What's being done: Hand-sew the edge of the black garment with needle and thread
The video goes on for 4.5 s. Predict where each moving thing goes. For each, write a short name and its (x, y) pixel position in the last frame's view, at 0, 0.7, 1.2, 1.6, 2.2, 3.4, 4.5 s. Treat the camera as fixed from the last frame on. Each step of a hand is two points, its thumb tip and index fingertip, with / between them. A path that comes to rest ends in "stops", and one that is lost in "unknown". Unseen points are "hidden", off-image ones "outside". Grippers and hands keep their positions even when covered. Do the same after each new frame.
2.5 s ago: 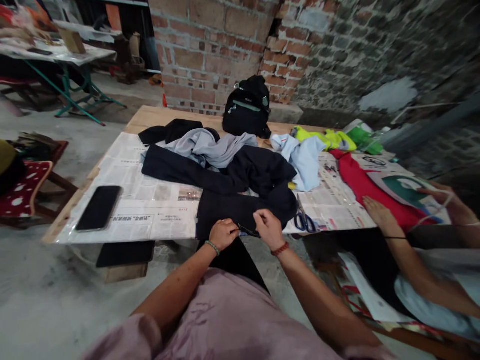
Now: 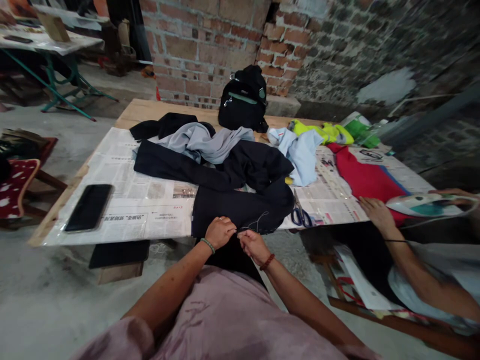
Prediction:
needle with white thread: (239, 231) (238, 234) (235, 237) (253, 235) (280, 226) (293, 211) (285, 193)
right hand: (238, 235)/(239, 238) (236, 235)/(238, 241) (234, 244)/(234, 246) (254, 234)/(255, 237) (289, 211)/(290, 216) (306, 206)/(310, 206) (289, 195)/(285, 191)

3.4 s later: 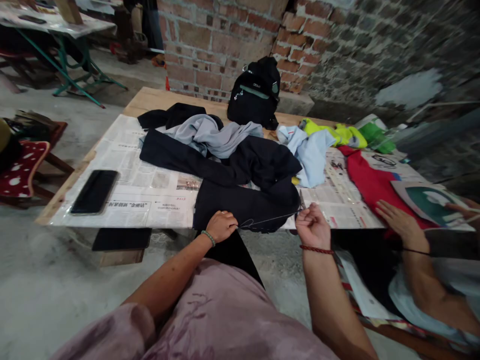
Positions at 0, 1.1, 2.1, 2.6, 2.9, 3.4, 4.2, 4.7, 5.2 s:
needle with white thread: (299, 211) (293, 191) (268, 207) (242, 231) (254, 217) (253, 220) (253, 219) (266, 220) (266, 218)
left hand: (237, 227)/(237, 227) (237, 226)/(236, 227) (225, 226)/(229, 224) (230, 222)/(228, 223) (228, 222)/(228, 224) (222, 221)/(232, 217) (230, 229)/(231, 226) (231, 224)/(232, 227) (232, 224)/(233, 227)
right hand: (313, 207)/(318, 207) (297, 195)/(292, 190) (273, 205)/(270, 200) (240, 239)/(237, 241) (255, 217)/(254, 218) (255, 216)/(256, 217) (256, 216)/(257, 217) (266, 221)/(266, 222) (267, 218)/(267, 219)

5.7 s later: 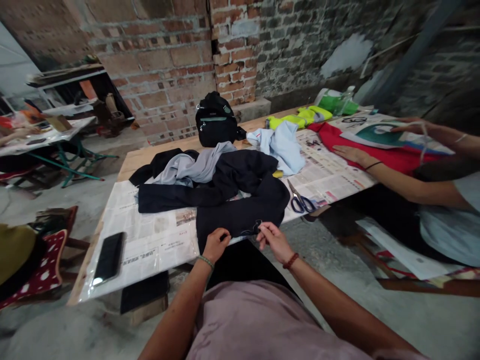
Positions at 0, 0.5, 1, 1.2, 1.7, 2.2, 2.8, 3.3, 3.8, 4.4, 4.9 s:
needle with white thread: (259, 226) (242, 240) (273, 217) (273, 217) (241, 236) (245, 237) (245, 239) (249, 246) (243, 245) stops
left hand: (229, 236)/(231, 236) (231, 240)/(233, 242) (230, 241)/(235, 241) (232, 242)/(235, 244) (231, 241)/(234, 243) (234, 239)/(239, 237) (241, 240)/(243, 239) (239, 239)/(242, 239) stops
right hand: (261, 227)/(260, 228) (245, 245)/(244, 249) (270, 218)/(271, 220) (273, 218)/(273, 220) (247, 246)/(243, 250) (247, 241)/(246, 244) (246, 241)/(246, 244) (251, 250)/(253, 254) (244, 249)/(244, 251) stops

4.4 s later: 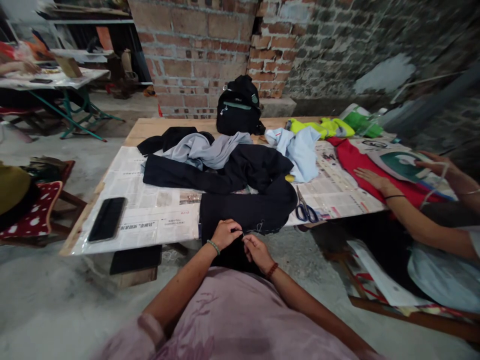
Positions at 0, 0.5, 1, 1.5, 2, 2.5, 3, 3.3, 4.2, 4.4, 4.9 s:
needle with white thread: (243, 235) (242, 235) (241, 235) (241, 230) (241, 235) (239, 227) (244, 222) (240, 227) (240, 225) (240, 224) (253, 212)
right hand: (244, 239)/(243, 242) (243, 239)/(242, 242) (242, 237)/(241, 241) (242, 233)/(240, 235) (241, 238)/(240, 242) (241, 232)/(240, 237) (245, 220)/(245, 225) (241, 226)/(241, 227) (240, 224)/(242, 224) (241, 224)/(243, 223) (253, 208)/(257, 208)

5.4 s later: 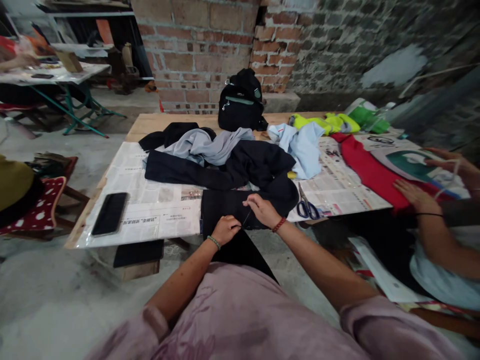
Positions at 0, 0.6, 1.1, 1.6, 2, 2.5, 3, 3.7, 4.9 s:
black garment: (240, 200) (248, 202) (248, 202) (251, 202) stops
needle with white thread: (249, 205) (278, 179) (275, 184) (274, 201) (275, 200) (278, 196) stops
left hand: (239, 227)/(242, 228) (239, 227)/(242, 228) (240, 227)/(242, 228) (238, 230)/(243, 229) (216, 229)/(222, 227) (212, 214)/(210, 212) (210, 218)/(210, 212) (213, 220)/(217, 210) (240, 223)/(242, 220)
right hand: (247, 203)/(246, 202) (281, 177)/(277, 174) (277, 183)/(275, 182) (276, 200)/(274, 197) (278, 200)/(275, 197) (283, 195)/(280, 193) stops

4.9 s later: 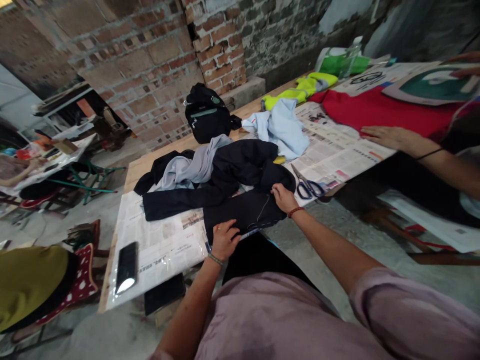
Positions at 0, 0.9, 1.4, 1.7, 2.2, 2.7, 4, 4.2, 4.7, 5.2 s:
needle with white thread: (271, 193) (271, 193) (257, 198) (239, 226) (243, 227) (243, 229) (243, 233) (243, 234) (240, 231) (239, 232)
right hand: (274, 190)/(271, 189) (274, 190)/(271, 189) (257, 195)/(254, 194) (240, 227)/(237, 229) (247, 226)/(242, 229) (248, 228)/(245, 234) (248, 228)/(244, 234) (247, 229)/(245, 235) (247, 231)/(245, 238) (247, 231)/(244, 239)

